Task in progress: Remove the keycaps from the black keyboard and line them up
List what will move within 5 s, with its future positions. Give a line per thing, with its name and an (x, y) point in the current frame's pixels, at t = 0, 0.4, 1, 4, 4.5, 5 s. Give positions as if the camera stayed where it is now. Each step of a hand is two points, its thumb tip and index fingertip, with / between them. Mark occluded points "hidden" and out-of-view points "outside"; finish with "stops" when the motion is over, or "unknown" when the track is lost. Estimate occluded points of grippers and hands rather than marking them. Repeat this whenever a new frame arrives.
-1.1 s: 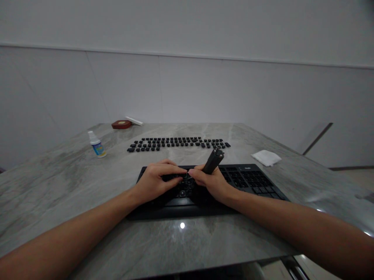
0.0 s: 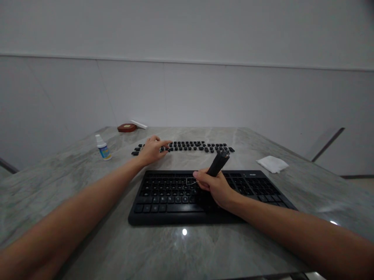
black keycap puller: (215, 168) (214, 170) (214, 169) (210, 175) (216, 231) (207, 221)
black keyboard: (210, 196) (210, 196) (210, 196) (210, 196) (209, 196) (193, 202)
left hand: (166, 151)/(171, 144) (166, 154)/(167, 153) (165, 154)/(167, 146) unknown
right hand: (193, 173)/(208, 186) (193, 174)/(208, 187) (193, 175)/(209, 187) (191, 182)/(206, 192) (200, 213)/(208, 211) (191, 204)/(190, 200)

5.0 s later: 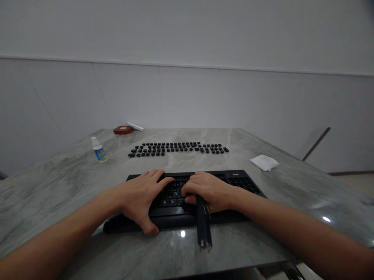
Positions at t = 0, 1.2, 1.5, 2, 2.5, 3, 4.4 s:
black keycap puller: (202, 218) (201, 216) (199, 213) (192, 209) (175, 202) (188, 188) (182, 188)
left hand: (154, 234)/(175, 180) (172, 191)/(175, 197) (172, 190)/(175, 195) (173, 190)/(176, 194) (173, 191)/(176, 194) (171, 191)/(174, 195) (164, 192)/(172, 192)

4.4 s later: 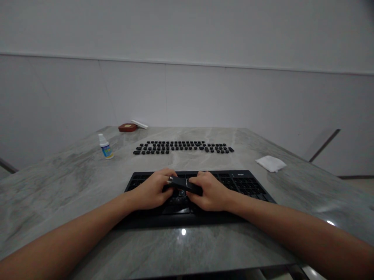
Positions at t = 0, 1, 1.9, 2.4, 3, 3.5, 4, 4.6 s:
black keycap puller: (188, 186) (191, 173) (191, 182) (193, 182) (192, 185) (192, 182) (197, 175) (193, 185)
left hand: (170, 189)/(178, 189) (172, 189)/(184, 193) (183, 195)/(185, 199) (183, 195)/(187, 196) (169, 190)/(180, 192) (179, 193)/(188, 193) (185, 194)/(187, 196) (182, 194)/(184, 192)
right hand: (190, 194)/(194, 198) (189, 187)/(191, 191) (188, 193)/(199, 196) (190, 193)/(199, 196) (190, 194)/(200, 196) (189, 192)/(198, 195) (195, 187)/(203, 189) (190, 192)/(200, 196)

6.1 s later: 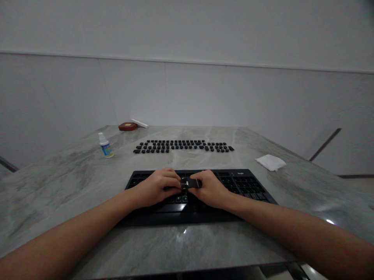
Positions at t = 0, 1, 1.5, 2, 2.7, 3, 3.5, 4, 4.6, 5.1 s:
black keycap puller: (192, 184) (193, 181) (193, 182) (193, 182) (201, 207) (206, 217) (199, 215) (197, 193) (194, 183) (193, 180)
black keycap: (182, 189) (173, 147) (173, 149) stops
left hand: (182, 191)/(184, 193) (172, 149)/(174, 146) (172, 152)/(176, 145) (172, 153)/(175, 147) (179, 207)/(185, 190) (182, 222)/(183, 200) (185, 213)/(186, 198) (181, 204)/(182, 200) (181, 203)/(185, 197) (180, 203)/(185, 198)
right hand: (191, 187)/(200, 193) (193, 186)/(200, 190) (193, 186)/(201, 191) (193, 187)/(201, 191) (202, 199)/(203, 203) (203, 205)/(204, 207) (202, 204)/(200, 204) (198, 196)/(205, 199) (196, 190)/(203, 197) (195, 189)/(199, 196)

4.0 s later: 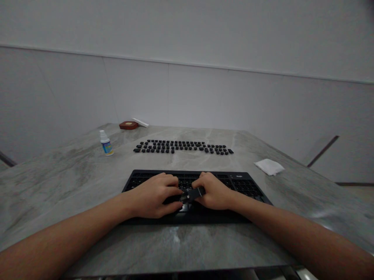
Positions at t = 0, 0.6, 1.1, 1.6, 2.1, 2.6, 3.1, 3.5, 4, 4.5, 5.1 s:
black keycap puller: (196, 194) (193, 184) (193, 181) (192, 182) (196, 179) (198, 172) (194, 186) (191, 201) (196, 171) (189, 212) (196, 178)
left hand: (180, 203)/(181, 200) (180, 203)/(185, 197) (179, 203)/(184, 198) (180, 203)/(184, 198) (180, 220)/(191, 189) (188, 198)/(194, 199) (189, 196)/(189, 201) (189, 198)/(196, 201) (190, 196)/(194, 202) stops
right hand: (197, 197)/(204, 200) (196, 191)/(202, 197) (194, 190)/(198, 197) (194, 191)/(197, 199) (194, 189)/(198, 196) (190, 183)/(198, 190) (191, 190)/(199, 199) (193, 199)/(193, 204) (193, 184)/(199, 190) (191, 200)/(192, 203) (193, 188)/(200, 194)

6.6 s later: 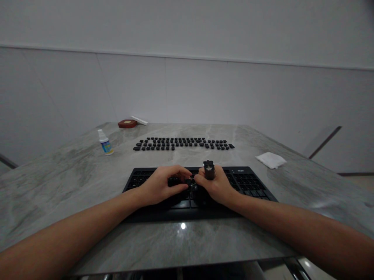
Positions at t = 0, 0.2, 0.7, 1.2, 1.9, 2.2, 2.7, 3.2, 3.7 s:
black keycap: (191, 183) (190, 182) (190, 180) (189, 179) (186, 176) (183, 167) (180, 144) (180, 148) (178, 148)
left hand: (186, 187)/(190, 178) (186, 187)/(191, 180) (185, 185)/(190, 178) (185, 182)/(189, 176) (184, 180)/(186, 176) (180, 170)/(182, 168) (179, 145)/(181, 143) (179, 149)/(181, 148) (178, 149)/(179, 147)

